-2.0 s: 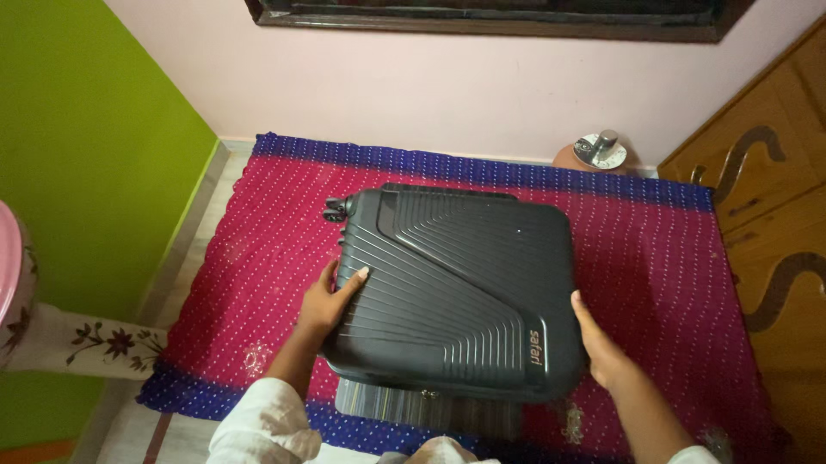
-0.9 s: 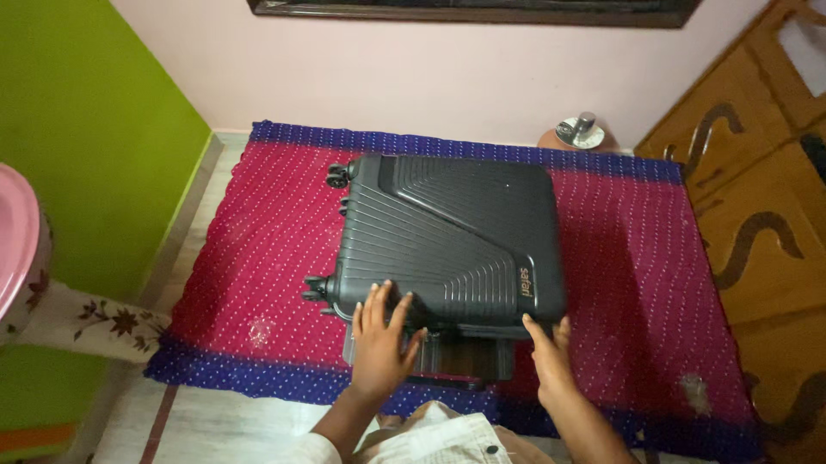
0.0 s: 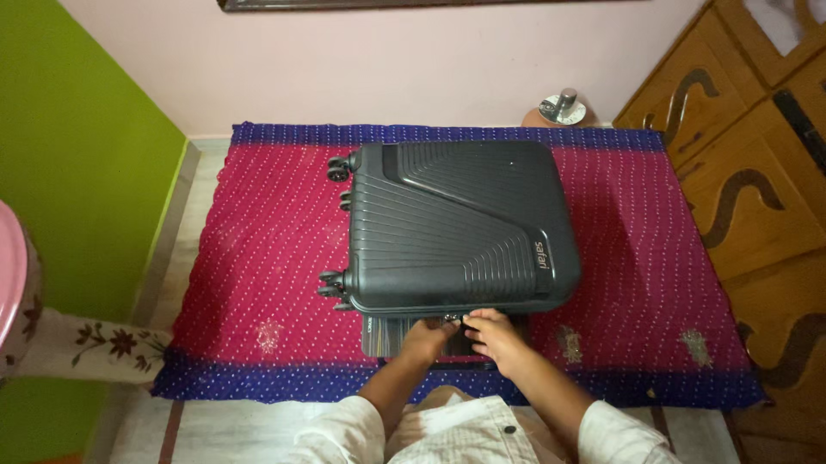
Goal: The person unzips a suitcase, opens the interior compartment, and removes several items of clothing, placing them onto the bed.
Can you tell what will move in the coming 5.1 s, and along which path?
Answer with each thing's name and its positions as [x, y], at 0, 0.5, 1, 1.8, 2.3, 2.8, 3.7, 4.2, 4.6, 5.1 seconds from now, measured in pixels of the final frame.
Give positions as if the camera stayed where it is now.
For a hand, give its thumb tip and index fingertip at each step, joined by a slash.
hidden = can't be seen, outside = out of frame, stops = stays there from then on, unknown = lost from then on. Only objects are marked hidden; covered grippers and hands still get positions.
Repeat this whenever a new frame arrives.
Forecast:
left hand: [455, 325]/[454, 327] [451, 324]/[452, 323] [443, 324]/[452, 323] [452, 323]/[448, 328] [444, 327]/[438, 332] [425, 334]/[421, 330] [379, 326]/[374, 328] [349, 326]/[346, 324] [338, 326]/[335, 325] [351, 320]/[342, 331]
right hand: [466, 319]/[468, 317] [470, 322]/[465, 320] [461, 328]/[458, 318] [457, 318]/[451, 329] [460, 322]/[459, 329] [482, 325]/[484, 334] [555, 321]/[552, 320] [575, 310]/[574, 307] [583, 307]/[582, 305] [583, 303]/[582, 300]

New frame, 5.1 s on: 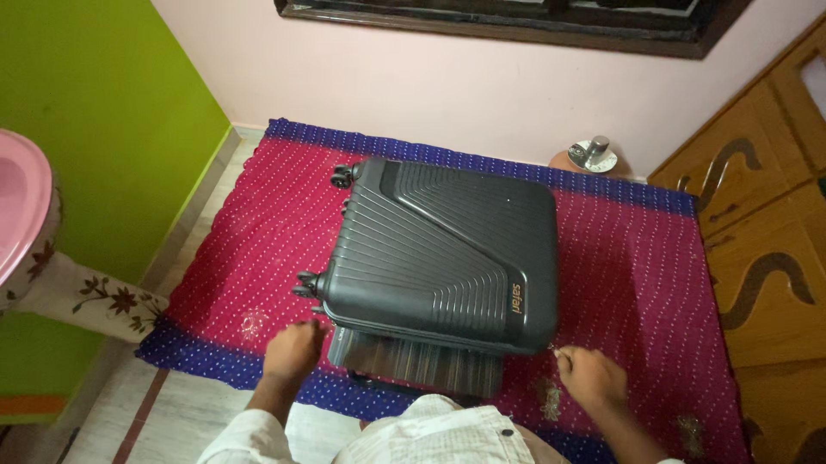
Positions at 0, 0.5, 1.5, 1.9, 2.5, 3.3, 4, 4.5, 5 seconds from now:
left hand: [322, 326]/[312, 334] [313, 319]/[308, 334] [310, 313]/[301, 318] [314, 315]/[302, 319] [307, 319]/[298, 324] [307, 317]/[298, 324] [359, 357]/[354, 357] [306, 304]/[296, 314] [304, 300]/[298, 308]
right hand: [560, 359]/[561, 356] [554, 358]/[557, 356] [563, 344]/[568, 348] [568, 327]/[574, 325] [574, 309]/[571, 312] [574, 316]/[571, 317] [576, 317]/[575, 324] [562, 317]/[567, 321] [578, 315]/[575, 330]

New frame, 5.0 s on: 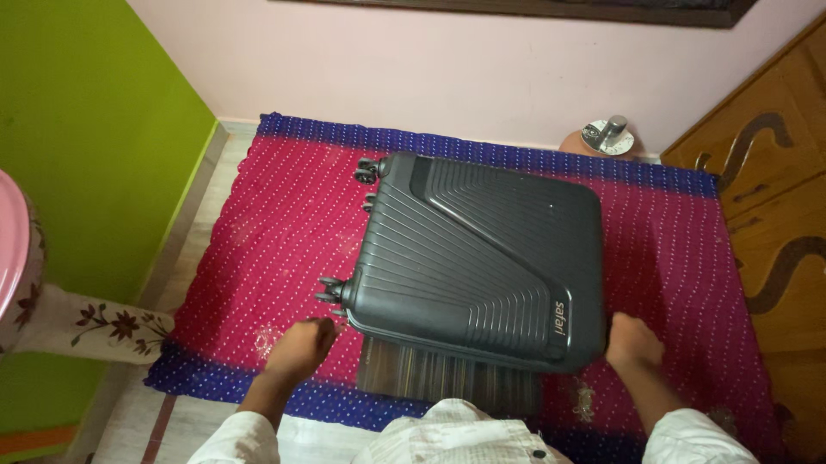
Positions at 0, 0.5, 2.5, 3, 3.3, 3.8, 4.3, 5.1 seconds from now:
right hand: [623, 320]/[619, 335] [627, 323]/[623, 331] [604, 185]/[589, 184] [566, 171]/[559, 169] [564, 174]/[556, 169] [579, 157]/[574, 166] [515, 210]/[520, 174] [432, 259]/[445, 216]

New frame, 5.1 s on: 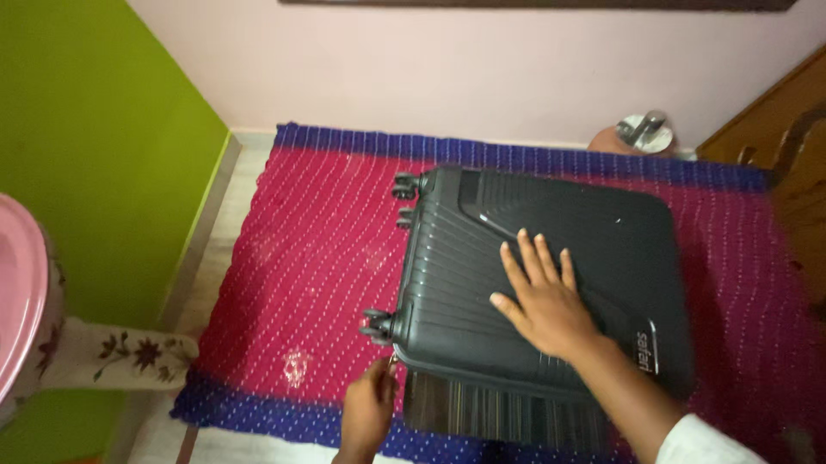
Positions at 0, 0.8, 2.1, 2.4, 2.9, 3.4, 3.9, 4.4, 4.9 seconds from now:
dark grey hard-shell suitcase: [542, 278] [543, 281] [535, 287] [530, 284] [531, 279] [532, 280] [533, 274] [535, 281] [522, 266]
left hand: [391, 368]/[392, 359] [389, 366]/[392, 361] [385, 379]/[390, 373] [393, 367]/[387, 372] [385, 358]/[381, 361] [376, 340]/[373, 341] [378, 315]/[389, 307] [399, 276]/[390, 277] [394, 254]/[388, 253]
right hand: [496, 295]/[508, 244] [487, 364]/[502, 288] [462, 387]/[428, 308] [424, 387]/[368, 331] [431, 359]/[367, 316] [430, 361]/[364, 317] [431, 363]/[369, 322] [433, 366]/[383, 325] [403, 312]/[405, 280]

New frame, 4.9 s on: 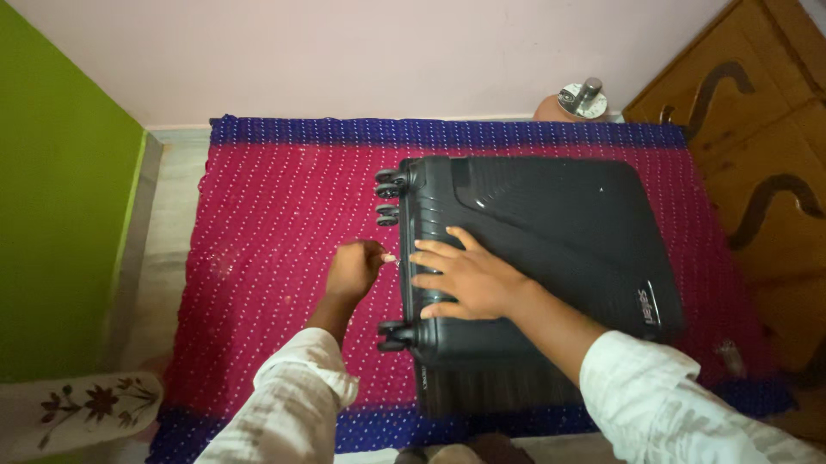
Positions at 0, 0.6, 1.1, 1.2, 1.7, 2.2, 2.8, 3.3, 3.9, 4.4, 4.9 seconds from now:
dark grey hard-shell suitcase: [536, 255] [545, 234] [540, 227] [536, 228] [528, 224] [530, 224] [528, 222] [531, 211] [553, 244] [557, 272] [551, 260]
left hand: [392, 256]/[384, 255] [399, 209]/[390, 211] [394, 188]/[399, 180] [399, 178]/[405, 174] [430, 169]/[431, 170] [446, 167]/[450, 169] [446, 168]/[451, 166] [367, 152]/[377, 151] [460, 190]/[439, 164] [474, 216]/[443, 183] [481, 236]/[452, 202]
right hand: [427, 319]/[419, 284] [451, 281]/[437, 246] [447, 270]/[438, 250] [445, 261]/[433, 251] [446, 219]/[425, 202] [454, 187]/[439, 146] [453, 184]/[442, 146] [488, 185]/[480, 149] [506, 197]/[504, 162] [536, 220]/[540, 180] [555, 234]/[560, 196]

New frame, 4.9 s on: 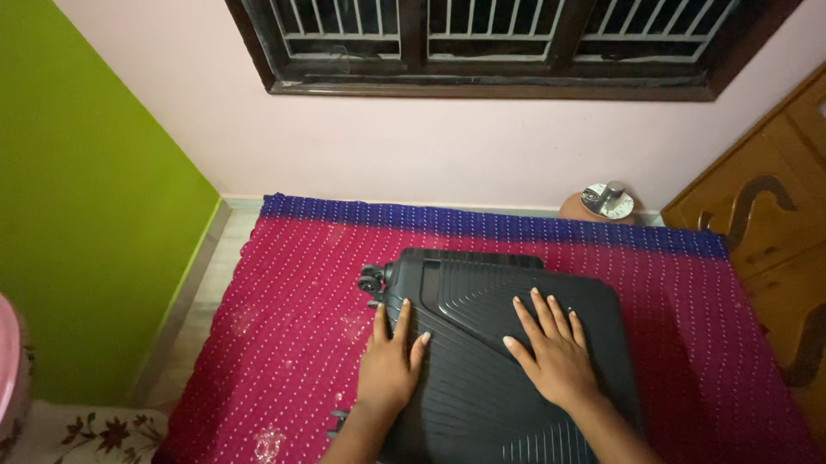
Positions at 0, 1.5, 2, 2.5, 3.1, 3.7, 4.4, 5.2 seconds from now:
dark grey hard-shell suitcase: [497, 367] [495, 384] [506, 382] [506, 386] [512, 403] [509, 424] [511, 432] [520, 445]
left hand: [424, 337]/[402, 301] [405, 420]/[380, 367] [396, 432]/[358, 406] [395, 432]/[355, 417] [392, 463]/[354, 449] outside outside outside
right hand: [508, 340]/[519, 300] [577, 441]/[623, 395] [613, 449]/[634, 417] [620, 454]/[625, 426] outside/[642, 448] outside outside outside

